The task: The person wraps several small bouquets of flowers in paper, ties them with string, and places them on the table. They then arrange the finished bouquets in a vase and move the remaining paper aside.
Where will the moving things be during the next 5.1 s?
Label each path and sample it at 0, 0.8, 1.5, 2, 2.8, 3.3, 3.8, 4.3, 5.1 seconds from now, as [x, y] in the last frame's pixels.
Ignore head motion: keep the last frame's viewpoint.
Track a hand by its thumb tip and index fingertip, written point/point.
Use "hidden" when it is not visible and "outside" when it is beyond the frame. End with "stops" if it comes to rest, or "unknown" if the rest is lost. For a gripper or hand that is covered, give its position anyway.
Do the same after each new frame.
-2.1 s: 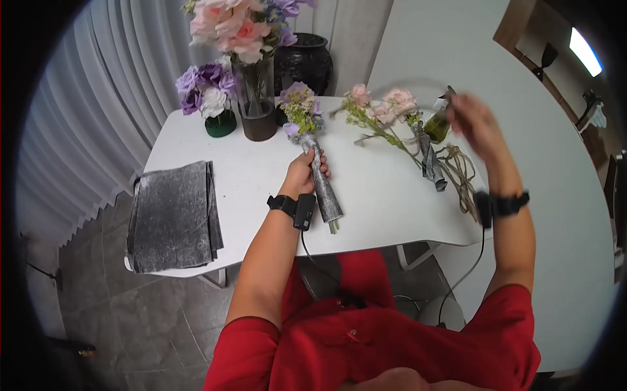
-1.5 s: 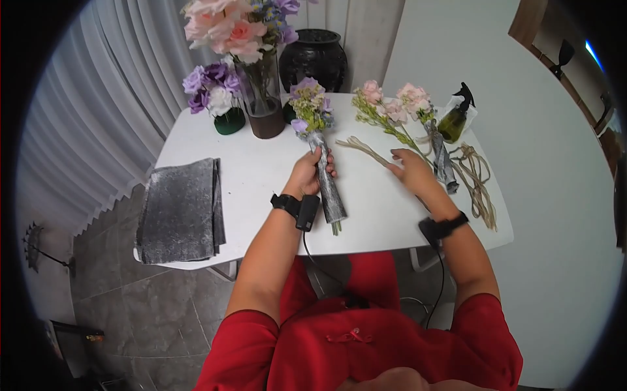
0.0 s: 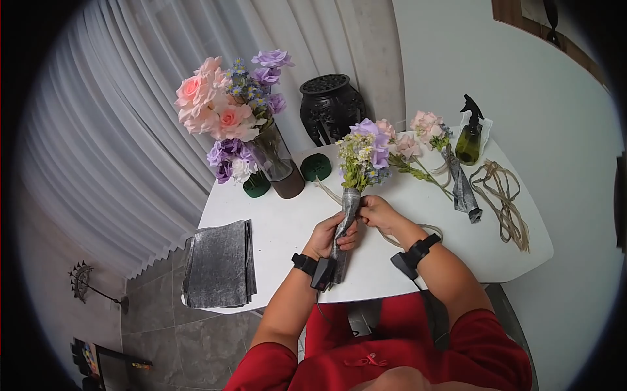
purple bouquet wrapped in grey paper: [353, 197] [350, 198] [351, 198] [369, 197] [358, 199] [373, 204] [337, 191] [343, 193] [360, 211]
piece of jute twine: [377, 223] [353, 206] [341, 202] [348, 204] [337, 197] [352, 200] [345, 191] [344, 202] [351, 210]
left hand: [343, 211]/[351, 224] [345, 209]/[351, 212] [349, 208]/[353, 217] [359, 211]/[365, 224] [340, 204]/[351, 224] [357, 209]/[362, 230] [322, 195]/[334, 210] [327, 197]/[342, 205] [349, 211]/[350, 212]
right hand: [355, 209]/[352, 211] [360, 209]/[367, 211] [354, 208]/[355, 205] [357, 202]/[355, 197] [360, 201]/[353, 205] [366, 196]/[365, 191] [382, 182]/[388, 188] [380, 175]/[392, 186] [357, 216]/[370, 218]

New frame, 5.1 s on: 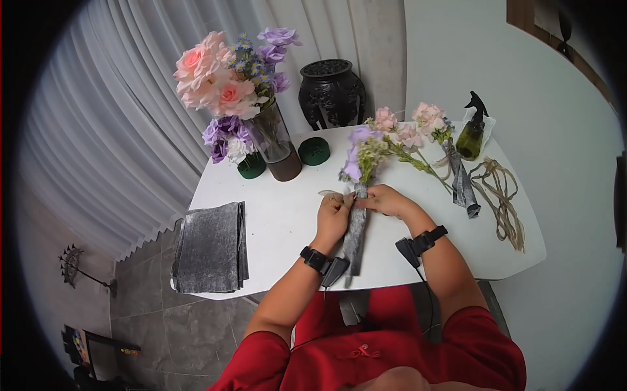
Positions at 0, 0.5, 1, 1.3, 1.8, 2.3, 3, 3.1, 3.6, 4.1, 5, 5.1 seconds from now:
left hand: [348, 197]/[349, 198] [357, 203]/[359, 202] [357, 196]/[358, 201] [355, 198]/[357, 204] [359, 198]/[364, 203] [365, 206]/[371, 201] [348, 189]/[354, 200] [346, 188]/[352, 199] [353, 206]/[354, 200] stops
right hand: [356, 202]/[369, 206] [356, 216]/[362, 213] [361, 212]/[364, 207] [354, 198]/[362, 197] [344, 200]/[347, 199] [348, 204]/[346, 196] [357, 192]/[358, 188] [360, 190]/[360, 186] [362, 194]/[362, 198] [357, 193]/[354, 197] [362, 197]/[361, 189] [359, 194]/[361, 185]

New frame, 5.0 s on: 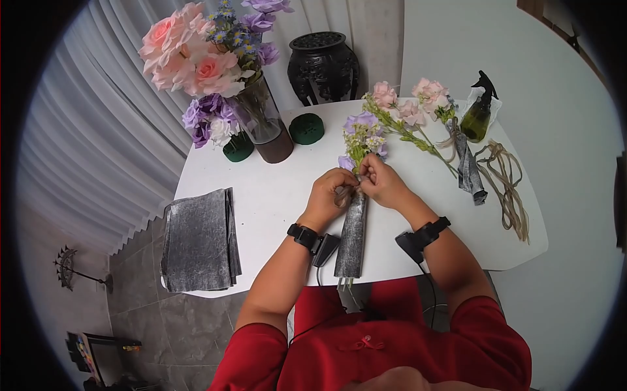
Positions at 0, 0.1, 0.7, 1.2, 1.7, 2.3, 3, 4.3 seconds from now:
purple bouquet wrapped in grey paper: [359, 188] [358, 187] [353, 177] [354, 177] [356, 187] [355, 186] [356, 190] [361, 173]
piece of jute twine: [352, 190] [351, 189] [348, 177] [348, 173] [349, 180] [355, 177] [358, 194] [355, 185]
left hand: [351, 189]/[352, 183] [352, 189]/[352, 185] [328, 177]/[324, 178] [342, 171]/[337, 173] [349, 179]/[353, 172] [348, 174]/[353, 179] [350, 199]/[351, 194] [339, 171]/[347, 181]
right hand: [363, 182]/[362, 172] [360, 177]/[363, 167] [370, 180]/[374, 179] [371, 172]/[374, 172] [351, 184]/[350, 179] [359, 174]/[365, 173] [361, 198]/[356, 184] [356, 199]/[359, 163]

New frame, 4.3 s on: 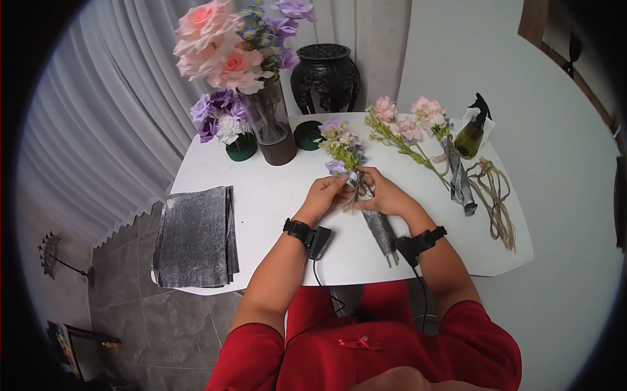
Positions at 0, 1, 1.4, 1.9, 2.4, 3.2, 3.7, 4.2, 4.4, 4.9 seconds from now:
purple bouquet wrapped in grey paper: [358, 183] [464, 139] stops
piece of jute twine: [354, 193] [432, 168] [459, 159] stops
bunch of pink flowers and green sprigs: [402, 140] [398, 138] [393, 148] [393, 148] [393, 148] [419, 103] [408, 112] [377, 136] stops
pink rose stem: [221, 53] [221, 53] [221, 53] [221, 53] [221, 53] [221, 53] [221, 53] [221, 53] [219, 51] [205, 40]
green spray bottle: [471, 134] [485, 141] [496, 148] hidden hidden hidden hidden hidden hidden hidden
left hand: [343, 176]/[349, 187] [343, 176]/[345, 182] [342, 177]/[346, 182] [339, 174]/[342, 179] [341, 176]/[344, 181] [359, 184]/[354, 163] [363, 197]/[365, 189] [248, 106]/[242, 106] [252, 83]/[238, 78] [242, 50]/[234, 46]
right hand: [357, 204]/[361, 171] [420, 168]/[426, 160] [464, 143]/[472, 137] [493, 142]/[493, 154] [449, 134]/[454, 135] [386, 145]/[383, 139] [377, 153]/[373, 150] [367, 164]/[368, 167] stops

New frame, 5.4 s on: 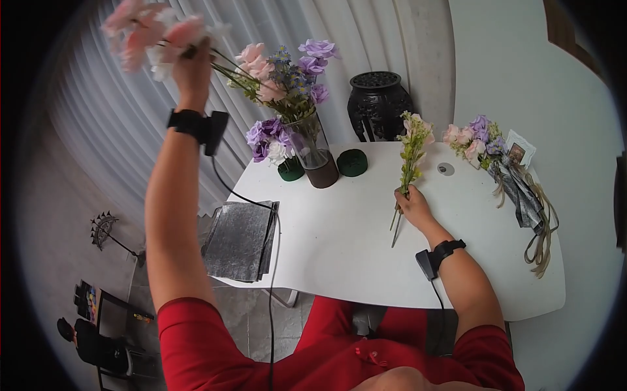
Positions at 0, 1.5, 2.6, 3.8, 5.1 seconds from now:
bunch of pink flowers and green sprigs: [410, 163] [395, 172] [410, 138] [441, 160] [437, 158]
pink rose stem: [181, 44] [370, 148] [351, 203] [281, 178] [251, 89]
white flower stem: [176, 57] [361, 143] [367, 123] [418, 155] [416, 153]
left hand: [207, 37]/[198, 32] [380, 163]/[362, 161] [398, 227]/[404, 220] [273, 215]/[272, 209] [249, 158]/[245, 156]
right hand: [396, 193]/[399, 195] [391, 198]/[387, 190] [392, 195]/[391, 180] [436, 184]/[433, 189] [436, 184]/[433, 189]

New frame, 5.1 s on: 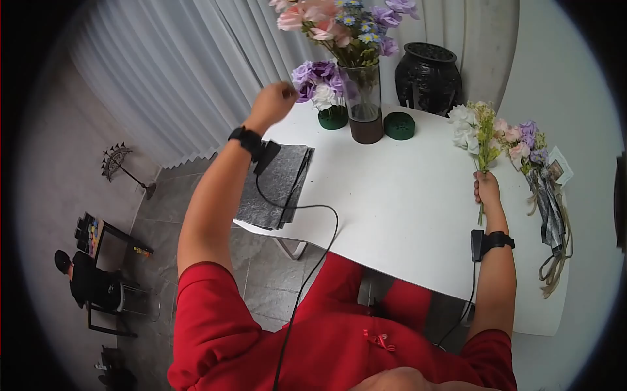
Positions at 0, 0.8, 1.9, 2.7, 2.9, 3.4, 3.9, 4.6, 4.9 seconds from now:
bunch of pink flowers and green sprigs: [484, 147] [484, 145] [484, 144] [497, 130] [545, 133] [498, 158] [496, 176] [503, 161] [479, 142]
white flower stem: [466, 135] [466, 135] [466, 135] [476, 116] [525, 102] [469, 115] [459, 123] [490, 132] hidden
grey wrapping paper sheet: [269, 188] [260, 184] [338, 194] [424, 246] [422, 246] [417, 247] stops
left hand: [297, 95]/[291, 92] [289, 187]/[284, 183] [356, 205]/[362, 183] [403, 238]/[419, 218] [414, 210]/[421, 198] [416, 235]/[420, 223] [415, 241]/[419, 237] [420, 234]/[418, 245] [402, 193]/[406, 183]
right hand: [478, 172]/[474, 176] [478, 172]/[474, 176] [478, 172]/[474, 176] [484, 172]/[483, 176] [499, 169]/[490, 166] [433, 200]/[428, 194] [422, 223]/[419, 216] [432, 212]/[424, 210] [451, 211]/[449, 212]

